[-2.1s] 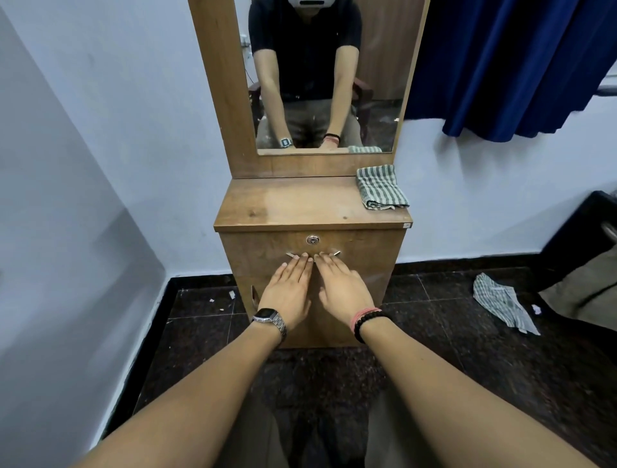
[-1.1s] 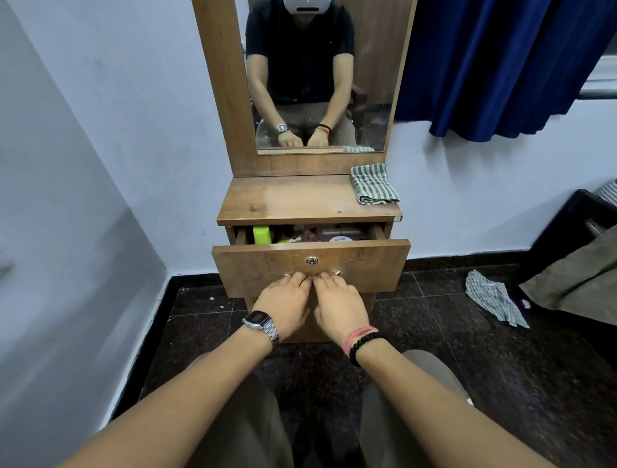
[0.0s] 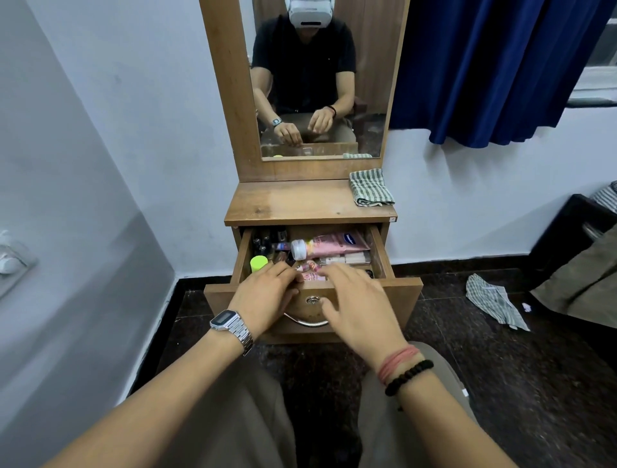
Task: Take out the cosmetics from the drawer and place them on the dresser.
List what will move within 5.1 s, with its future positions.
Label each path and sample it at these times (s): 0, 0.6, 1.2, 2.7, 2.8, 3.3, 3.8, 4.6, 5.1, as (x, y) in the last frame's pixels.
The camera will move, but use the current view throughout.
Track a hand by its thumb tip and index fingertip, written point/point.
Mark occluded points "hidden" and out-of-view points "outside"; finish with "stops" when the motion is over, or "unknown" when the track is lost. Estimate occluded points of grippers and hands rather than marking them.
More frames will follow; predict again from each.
wooden dresser drawer: (313, 292) (313, 310) (314, 323) stops
pink Vaseline tube: (331, 245) (331, 245) (331, 245) (397, 241) (409, 245) (442, 249) (436, 247) (415, 240) (383, 227)
clear plastic box of false nails: (345, 258) (345, 258) (345, 258) (345, 258) (345, 258) (354, 268) (353, 263) (295, 219) (261, 201)
left hand: (297, 286)/(301, 275) (299, 308)/(303, 296) (299, 322)/(303, 309) (361, 273)/(361, 234) (347, 238)/(346, 231) (326, 264)/(319, 269) (335, 260)/(322, 265) (270, 210)/(266, 214) (245, 199)/(233, 195)
right hand: (319, 296)/(315, 268) (318, 330)/(314, 298) (330, 333)/(316, 310) (354, 250)/(358, 249) (371, 248)/(372, 251) (403, 243)/(409, 241) (397, 242)/(404, 242) (386, 241)/(389, 238) (366, 250)/(371, 250)

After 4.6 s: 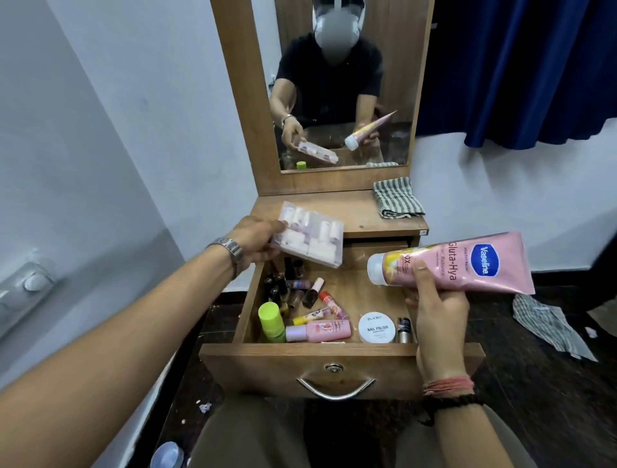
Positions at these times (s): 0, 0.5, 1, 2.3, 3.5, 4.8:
pink Vaseline tube: (453, 265) (426, 260) (413, 257) (384, 255) (260, 155) (259, 157)
clear plastic box of false nails: (309, 234) (276, 216) (280, 210) (280, 203) stops
left hand: (285, 224)/(281, 229) (261, 213)/(249, 210) (279, 223)/(264, 207) (328, 242)/(333, 216) (274, 183)/(253, 167) (385, 337)/(384, 315)
right hand: (415, 259)/(419, 255) (391, 269)/(397, 269) (385, 273)/(389, 275) (362, 286)/(377, 270) (325, 303)/(330, 282) (406, 276)/(407, 260)

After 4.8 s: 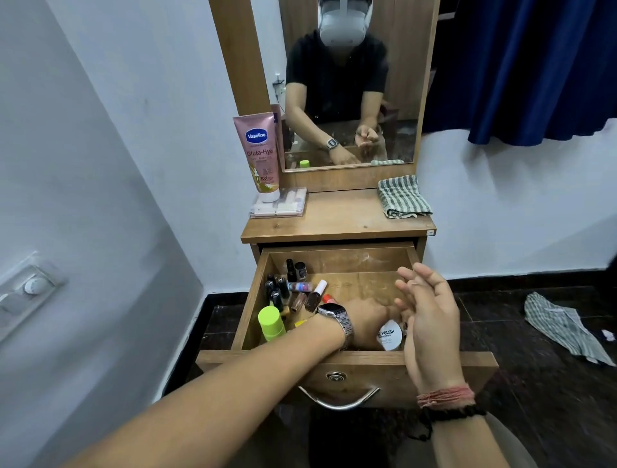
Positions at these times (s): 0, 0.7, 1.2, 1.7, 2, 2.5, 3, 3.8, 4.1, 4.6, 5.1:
round white jar: (389, 335) (265, 221) (259, 222) stops
pink bottle with lilac cap: (322, 335) (322, 335) (322, 335) (322, 335) (345, 334) (350, 260) (342, 264) (312, 203) stops
lip balm with red cap: (329, 300) (329, 300) (329, 300) (329, 300) (329, 300) (329, 300) (329, 300) (329, 300) (329, 300) (329, 300) (329, 274)
left hand: (390, 343)/(390, 320) (278, 227)/(256, 195) (270, 226)/(246, 193) (327, 321)/(332, 310) (350, 335)/(343, 323) (368, 253)/(350, 230) (327, 265)/(327, 233) (268, 277)/(273, 268) (266, 278)/(272, 273) (272, 299)/(283, 285) (267, 301)/(276, 288)
right hand: (413, 280)/(414, 263) (408, 281)/(408, 262) (405, 282)/(405, 263) (399, 282)/(397, 265) (396, 284)/(395, 266) (358, 293)/(370, 270) (362, 292)/(364, 280) (309, 206)/(327, 207) (301, 208)/(323, 202) (310, 261)/(322, 263) (330, 277)/(334, 273)

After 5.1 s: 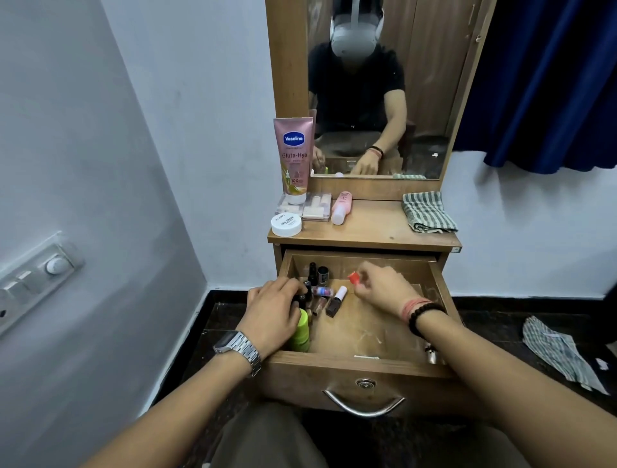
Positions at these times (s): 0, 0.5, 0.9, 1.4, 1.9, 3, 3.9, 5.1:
lip balm with red cap: (358, 280) (340, 216) (321, 211) (308, 211) stops
lime green bottle: (300, 331) (300, 331) (300, 331) (300, 331) (300, 331) (324, 288) (363, 190) (360, 189)
left hand: (296, 301)/(306, 290) (297, 299)/(307, 286) (297, 299)/(306, 287) (296, 300)/(307, 286) (295, 298)/(307, 284) (268, 292)/(282, 274) (279, 292)/(290, 274) (285, 302)/(294, 298)
right hand: (356, 283)/(359, 280) (340, 223)/(330, 204) (322, 213)/(320, 205) (309, 210)/(309, 205) (307, 215)/(310, 205) (330, 288)/(330, 269) (362, 181)/(370, 166) (433, 343)/(421, 345)

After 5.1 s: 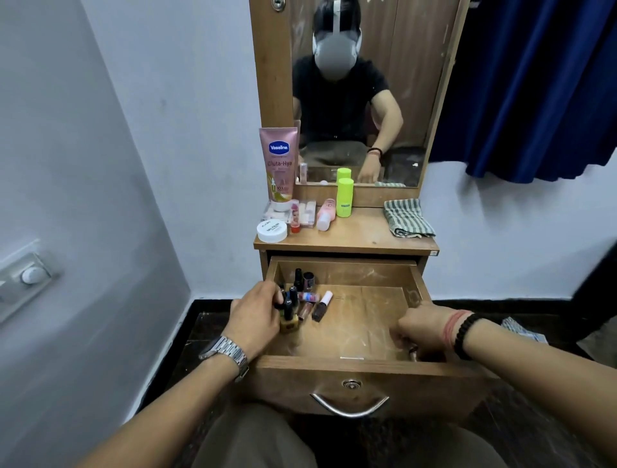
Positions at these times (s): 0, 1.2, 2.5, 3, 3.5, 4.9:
glitter nail polish with dark cap: (413, 349) (383, 312) (299, 224) (305, 216) (301, 226) (297, 226)
yellow nail polish with black cap: (288, 317) (288, 317) (288, 317) (288, 317) (288, 317) (298, 306)
left hand: (271, 307)/(281, 302) (290, 308)/(289, 257) (281, 306)/(278, 256) (281, 305)/(279, 257) (281, 305)/(279, 257) (270, 310)/(274, 265)
right hand: (415, 343)/(404, 345) (385, 315)/(383, 310) (294, 239)/(305, 221) (304, 226)/(305, 214) (298, 228)/(303, 209) (307, 295)/(295, 288)

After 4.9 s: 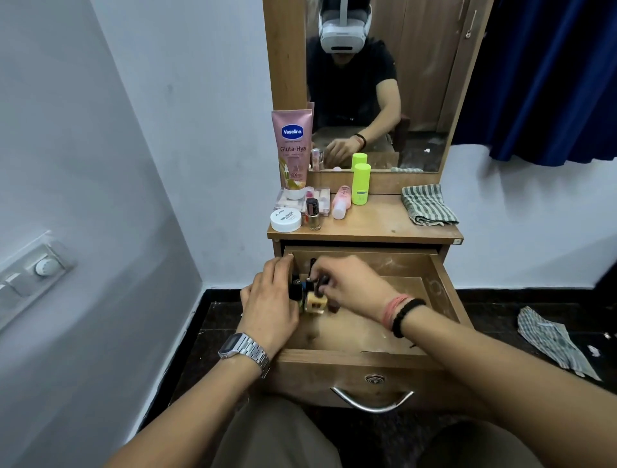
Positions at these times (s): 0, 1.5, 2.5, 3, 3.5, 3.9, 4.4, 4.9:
yellow nail polish with black cap: (316, 298) (326, 209) stops
beige nail polish with black cap: hidden (310, 296) (340, 209) stops
green nail polish with black cap: (296, 291) (296, 291) (296, 291) (296, 291) (300, 305) (348, 254) (356, 211) (352, 211)
left hand: (288, 302)/(290, 255) (288, 302)/(288, 258) (289, 297)/(288, 256) (287, 300)/(287, 258) (285, 300)/(284, 250) (288, 295)/(284, 238) stops
right hand: (326, 286)/(313, 279) (314, 282)/(307, 269) (342, 197)/(342, 182) (339, 186)/(345, 177) (306, 292)/(300, 285) (351, 244)/(346, 228) (359, 201)/(359, 184) (354, 177)/(362, 176)

